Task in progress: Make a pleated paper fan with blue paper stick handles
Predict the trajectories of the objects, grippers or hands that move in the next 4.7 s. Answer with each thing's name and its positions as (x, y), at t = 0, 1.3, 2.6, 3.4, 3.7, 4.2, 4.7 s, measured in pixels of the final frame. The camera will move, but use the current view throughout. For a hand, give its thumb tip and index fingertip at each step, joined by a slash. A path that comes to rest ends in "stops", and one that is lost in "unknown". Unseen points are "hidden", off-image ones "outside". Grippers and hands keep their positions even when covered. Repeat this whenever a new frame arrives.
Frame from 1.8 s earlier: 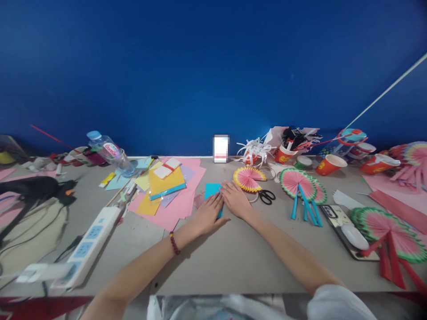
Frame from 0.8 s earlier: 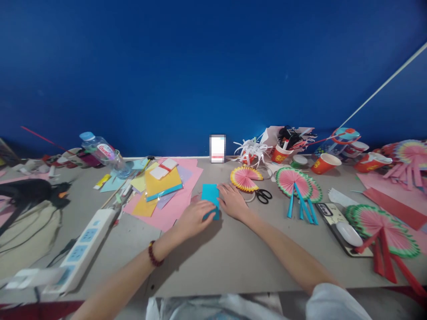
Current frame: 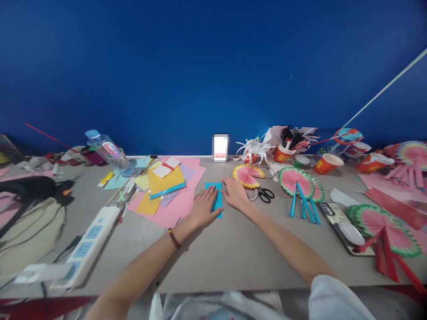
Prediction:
blue paper sheet: (215, 199) (222, 207) stops

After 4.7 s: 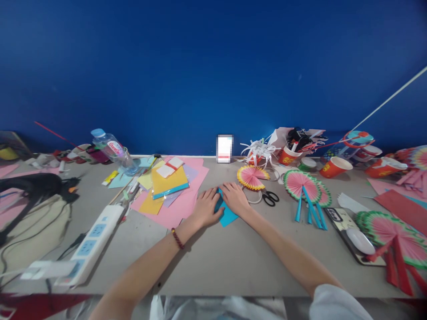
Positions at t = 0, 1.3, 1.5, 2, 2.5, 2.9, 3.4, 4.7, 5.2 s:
right hand: (223, 193)/(219, 187) (225, 195)/(219, 189) (226, 195)/(221, 190) (227, 198)/(221, 191) (230, 201)/(223, 193) (232, 202)/(224, 196) (228, 200)/(222, 193) (232, 205)/(226, 203) (232, 204)/(227, 205)

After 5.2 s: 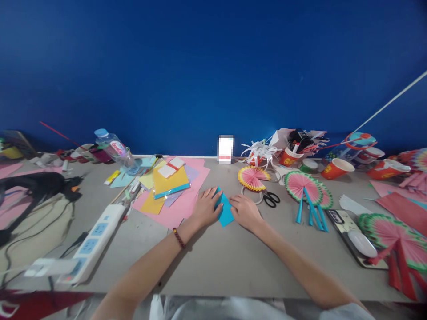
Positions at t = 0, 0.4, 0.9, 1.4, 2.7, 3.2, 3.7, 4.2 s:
blue paper sheet: (224, 208) (222, 204) (221, 203) (221, 202) (216, 198) stops

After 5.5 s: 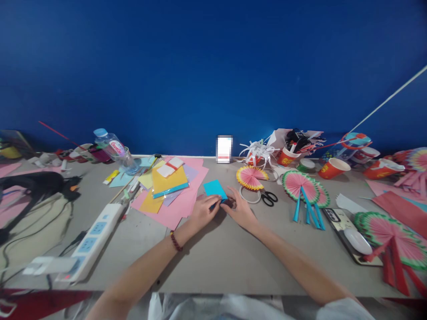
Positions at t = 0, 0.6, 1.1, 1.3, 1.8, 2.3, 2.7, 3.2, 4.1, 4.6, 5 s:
blue paper sheet: (215, 191) (218, 190) (222, 188) (221, 190) (218, 198) (220, 207) (220, 207) (220, 207) (221, 203) stops
left hand: (220, 203)/(223, 200) (220, 208)/(227, 205) (215, 204)/(224, 198) (215, 205)/(221, 201) (214, 201)/(217, 192) stops
right hand: (224, 205)/(227, 187) (230, 208)/(228, 184) (232, 203)/(220, 197) (230, 205)/(221, 199) (221, 217)/(217, 210) (223, 201)/(219, 189) (223, 202)/(219, 190) (223, 202)/(220, 189) stops

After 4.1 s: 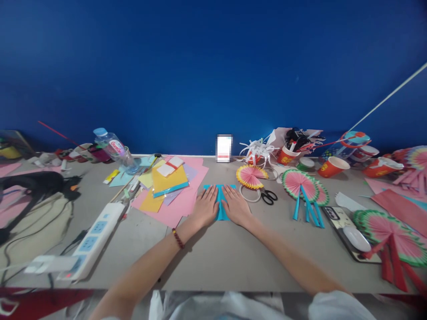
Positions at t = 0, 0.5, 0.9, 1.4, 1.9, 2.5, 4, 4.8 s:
blue paper sheet: (220, 202) (220, 202) (220, 202) (220, 198) (220, 196) (229, 196) stops
folded blue paper piece: hidden hidden hidden hidden hidden hidden (211, 195) (212, 185)

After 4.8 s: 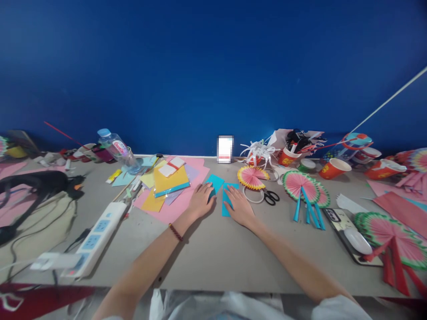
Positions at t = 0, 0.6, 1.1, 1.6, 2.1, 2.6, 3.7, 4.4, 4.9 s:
blue paper sheet: (230, 198) (229, 198) (229, 198) (227, 200) (225, 200) (222, 200) (222, 203) (222, 197) (225, 199)
folded blue paper piece: (213, 186) (208, 182) stops
left hand: (213, 195)/(214, 189) (211, 191)/(208, 181) (210, 191)/(207, 184) (218, 196)/(220, 192) (220, 192)/(216, 184) (214, 194)/(213, 193) (206, 200)/(213, 195) (207, 194)/(212, 191) (206, 195)/(209, 195)

